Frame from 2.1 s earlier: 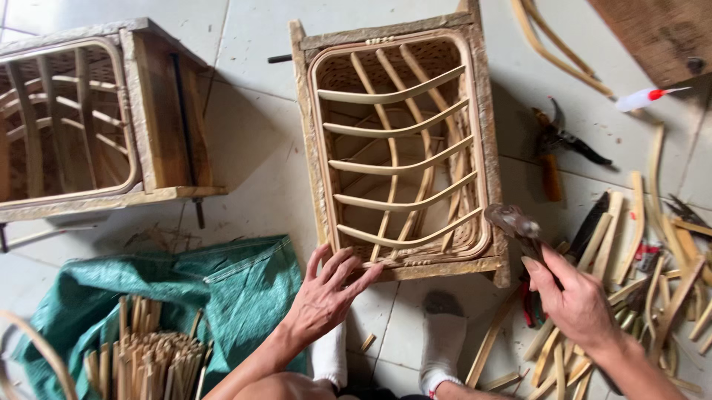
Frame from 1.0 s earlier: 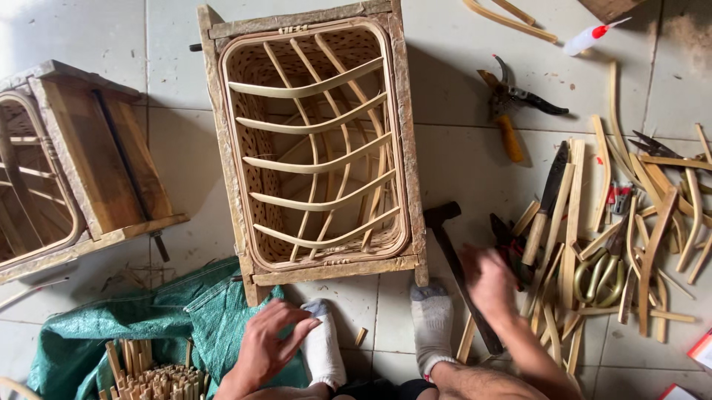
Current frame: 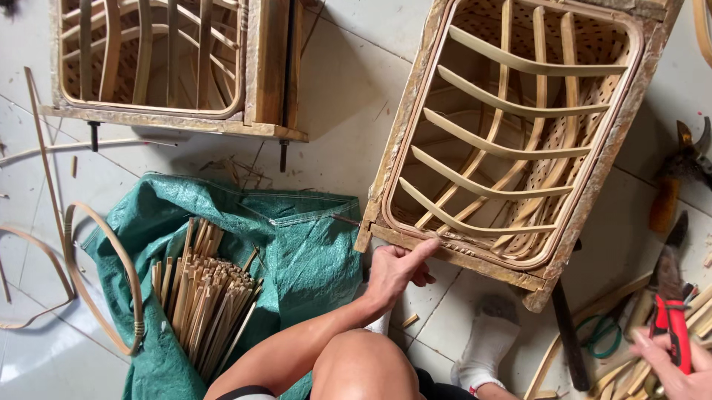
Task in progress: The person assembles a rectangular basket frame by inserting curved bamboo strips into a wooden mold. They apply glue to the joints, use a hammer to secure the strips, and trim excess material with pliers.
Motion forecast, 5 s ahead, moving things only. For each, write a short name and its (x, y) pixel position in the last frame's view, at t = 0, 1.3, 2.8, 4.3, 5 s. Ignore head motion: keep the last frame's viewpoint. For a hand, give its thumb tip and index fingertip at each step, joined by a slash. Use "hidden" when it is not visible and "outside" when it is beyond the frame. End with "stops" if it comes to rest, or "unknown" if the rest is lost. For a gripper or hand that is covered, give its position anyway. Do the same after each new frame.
red-handled pliers: (670, 306) (550, 238) (661, 23) (617, 153) (617, 153)
left hand: (430, 243)/(425, 268) (441, 237)/(442, 252) (395, 184)/(367, 144) (374, 184)/(354, 148) (385, 177)/(357, 139)
right hand: (639, 337)/(639, 338) (632, 265)/(585, 223) (652, 72)/(690, 27) unknown

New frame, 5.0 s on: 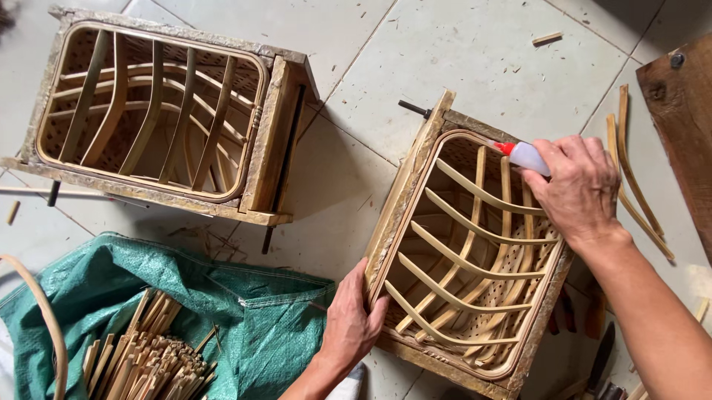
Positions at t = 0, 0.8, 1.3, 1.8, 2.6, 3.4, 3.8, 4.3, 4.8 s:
glue bottle with red cap: (527, 157) (545, 152) (565, 159) (597, 169) (634, 200) (574, 252) (561, 286) (551, 323) (540, 363)
right hand: (524, 175)/(535, 148) (548, 164)/(562, 144) (564, 169)/(579, 154) (590, 177)/(607, 166) (608, 211)/(634, 197) (570, 244)/(555, 253) (557, 284)/(542, 289) (546, 318)/(533, 321) (538, 357)/(523, 356)

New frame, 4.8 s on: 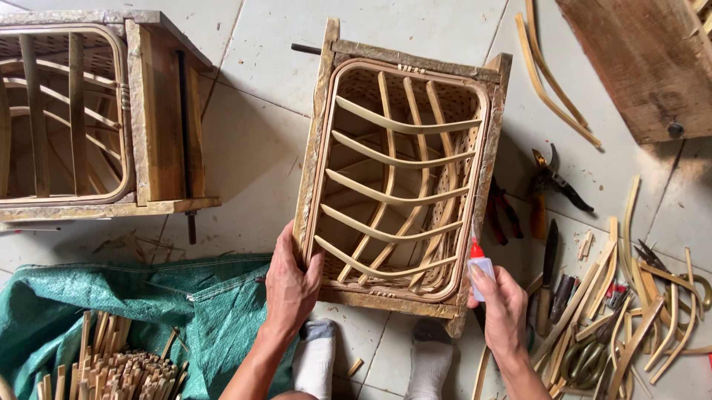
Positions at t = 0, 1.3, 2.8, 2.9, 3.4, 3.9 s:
glue bottle with red cap: (481, 276) (469, 340) (469, 325) (468, 325) (448, 321) (416, 314)
left hand: (318, 254)/(294, 221) (321, 263)/(295, 228) (291, 252)/(293, 234) (291, 252)/(292, 235) (277, 254)/(290, 238) (271, 253)/(291, 238)
right hand: (480, 270)/(470, 274) (471, 337)/(458, 342) (476, 340)/(474, 309) (476, 341)/(473, 310) (455, 339)/(452, 305) (424, 328)/(420, 299)

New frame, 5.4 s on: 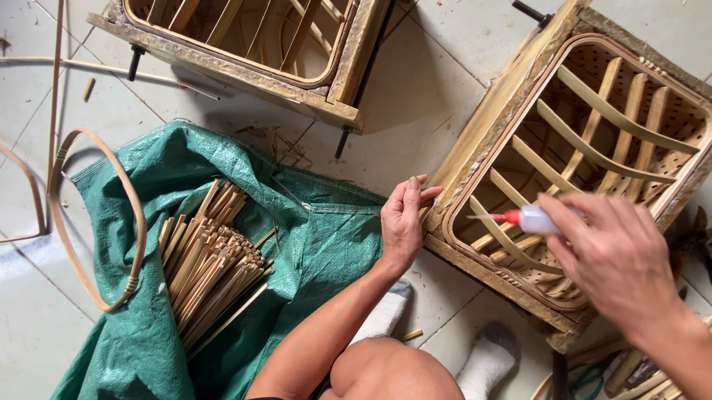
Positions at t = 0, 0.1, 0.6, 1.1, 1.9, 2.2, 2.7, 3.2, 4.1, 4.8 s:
glue bottle with red cap: (536, 220) (527, 196) (485, 181) (548, 107) (548, 81) (555, 60) (608, 11) outside outside (680, 20)
left hand: (413, 182)/(427, 177) (415, 182)/(428, 177) (413, 180)/(424, 173) (413, 175)/(425, 168) (416, 169)/(427, 163) (415, 167)/(426, 160) (417, 163)/(427, 155) (422, 158)/(431, 150) stops
right hand: (548, 240)/(552, 200) (542, 212)/(536, 176) (509, 177)/(490, 154) (570, 93)/(553, 80) (572, 70)/(552, 56) (580, 43)/(560, 34) outside outside outside (690, 36)/(707, 11)

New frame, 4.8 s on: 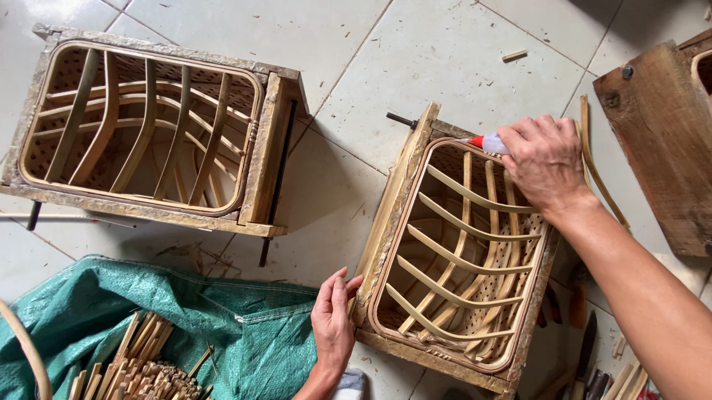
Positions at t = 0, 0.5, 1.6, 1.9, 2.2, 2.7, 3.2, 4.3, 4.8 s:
glue bottle with red cap: (495, 143) (507, 153) (559, 178) (572, 189) (589, 211) (547, 256) (539, 287) (523, 388) outside
left hand: (339, 284)/(346, 270) (337, 283)/(344, 268) (335, 282)/(341, 268) (333, 284)/(337, 270) (332, 287)/(334, 271) (329, 293)/(333, 278) (329, 299)/(332, 283) (330, 307)/(333, 291) (331, 315)/(334, 299)
right hand: (506, 152)/(508, 137) (517, 160)/(521, 148) (564, 185)/(571, 169) (580, 196)/(585, 186) (572, 224)/(585, 213) (555, 250)/(537, 255) (547, 287)/(528, 290) (530, 389)/(511, 385) outside

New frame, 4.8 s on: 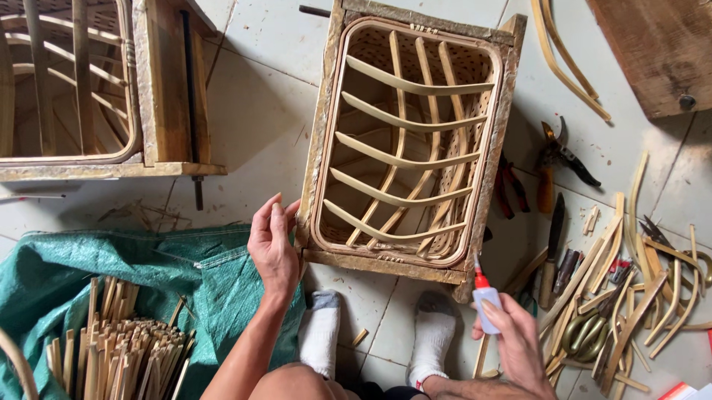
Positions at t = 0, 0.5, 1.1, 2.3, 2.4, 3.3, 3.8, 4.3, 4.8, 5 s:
glue bottle with red cap: (487, 307) (514, 282) (504, 286) (449, 278) (450, 280) (402, 271) (392, 266) (340, 186) (322, 183) (339, 135)
left hand: (278, 211)/(281, 197) (338, 263)/(305, 217) (343, 266)/(310, 218) (346, 268)/(311, 222) (347, 268)/(312, 222) (346, 269)/(310, 224) (346, 269)/(310, 222) (338, 260)/(305, 220) stops
right hand: (491, 305)/(476, 303) (520, 300)/(522, 263) (509, 303)/(509, 268) (459, 297)/(452, 259) (456, 299)/(452, 262) (410, 289)/(402, 253) (401, 280)/(391, 243) (355, 173)/(328, 163) (335, 168)/(308, 155) (350, 118)/(326, 113)

